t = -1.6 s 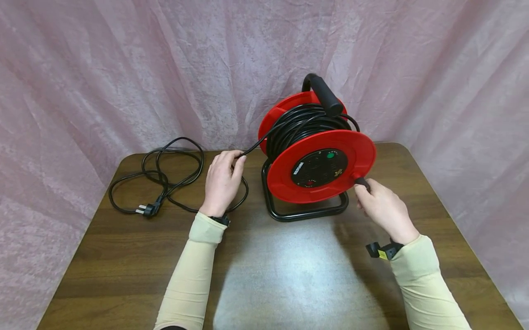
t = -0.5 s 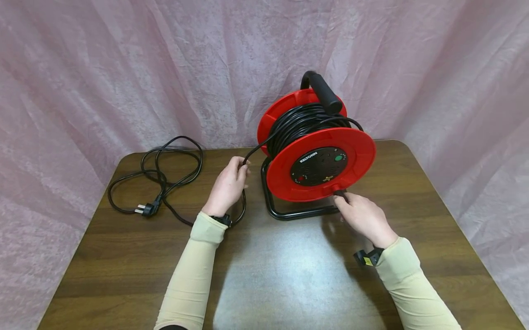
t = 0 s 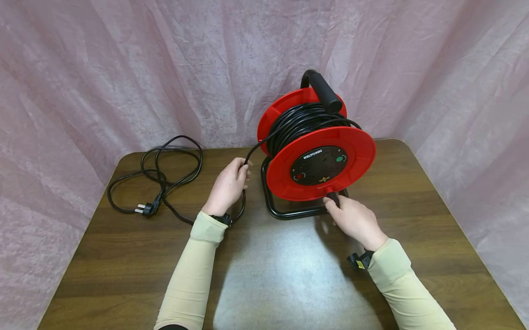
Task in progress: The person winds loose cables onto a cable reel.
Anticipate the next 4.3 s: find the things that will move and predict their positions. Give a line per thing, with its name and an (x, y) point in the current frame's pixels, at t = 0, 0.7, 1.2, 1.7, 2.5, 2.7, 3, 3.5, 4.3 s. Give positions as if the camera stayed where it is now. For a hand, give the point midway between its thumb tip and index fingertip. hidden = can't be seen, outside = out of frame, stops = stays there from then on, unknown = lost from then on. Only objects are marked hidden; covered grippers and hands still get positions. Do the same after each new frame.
right hand: (327, 206) (314, 210) (309, 211) (304, 212) (293, 212) (290, 212) (287, 212) (281, 210) (276, 209)

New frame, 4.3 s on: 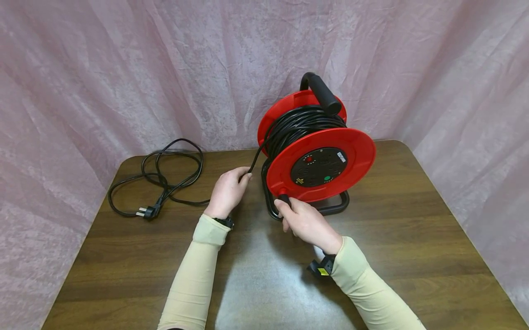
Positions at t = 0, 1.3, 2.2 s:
right hand: (277, 211) (271, 198) unknown

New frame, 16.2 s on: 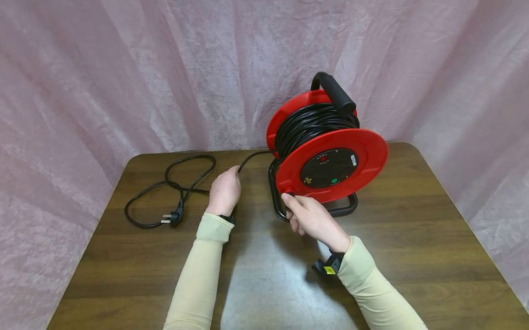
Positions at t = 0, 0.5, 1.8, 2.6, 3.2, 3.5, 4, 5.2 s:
black power cable with plug: (184, 190) (184, 189) (189, 188) (190, 187) (195, 185) (196, 183) (201, 181) (201, 182)
left hand: (237, 170) (239, 169) (241, 163) (243, 160) (244, 154) (243, 153) (245, 159) (240, 167)
right hand: (283, 206) (280, 205) (279, 191) (287, 180) (300, 172) (306, 165) (321, 158) (338, 149)

